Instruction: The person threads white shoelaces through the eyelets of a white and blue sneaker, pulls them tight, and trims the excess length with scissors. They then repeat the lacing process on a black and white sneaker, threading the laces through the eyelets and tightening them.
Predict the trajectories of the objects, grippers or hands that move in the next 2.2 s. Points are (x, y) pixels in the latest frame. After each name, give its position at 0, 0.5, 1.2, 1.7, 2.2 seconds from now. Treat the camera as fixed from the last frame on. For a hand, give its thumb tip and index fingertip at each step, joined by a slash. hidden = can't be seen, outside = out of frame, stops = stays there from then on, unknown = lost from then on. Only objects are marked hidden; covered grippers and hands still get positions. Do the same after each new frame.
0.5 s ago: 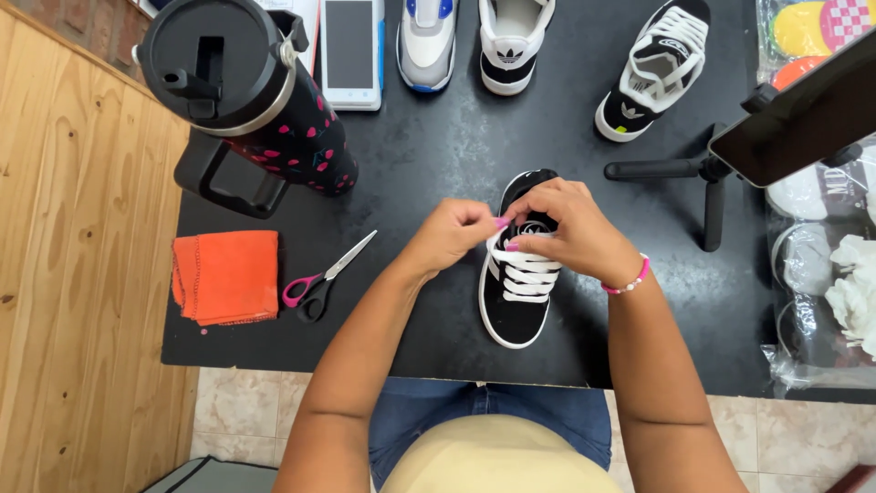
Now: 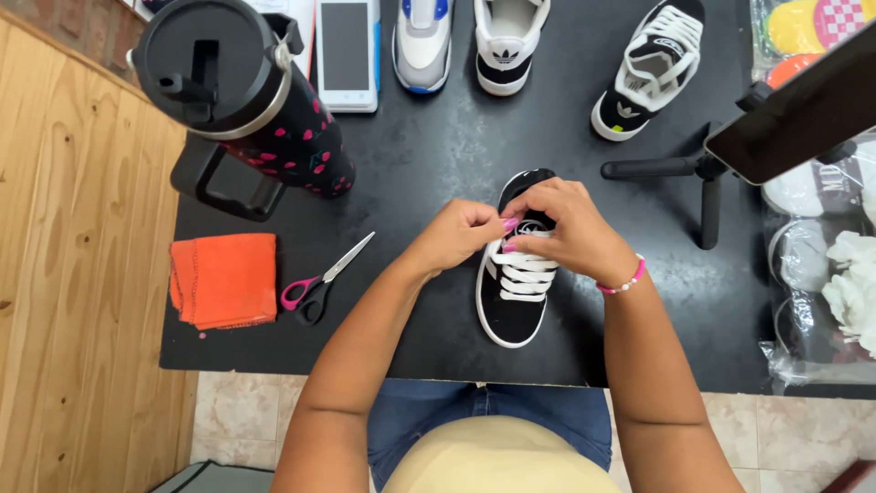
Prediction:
white shoelace: (517, 263) (519, 265) (537, 262) (541, 258) (534, 259)
left hand: (506, 226)/(494, 244) (450, 258)/(451, 244) (574, 222)/(539, 233) (563, 217)/(539, 230) (564, 218)/(543, 231)
right hand: (500, 247)/(507, 219) (560, 209)/(550, 197) (564, 235)/(573, 251) (597, 254)/(596, 267) (562, 227)/(571, 241)

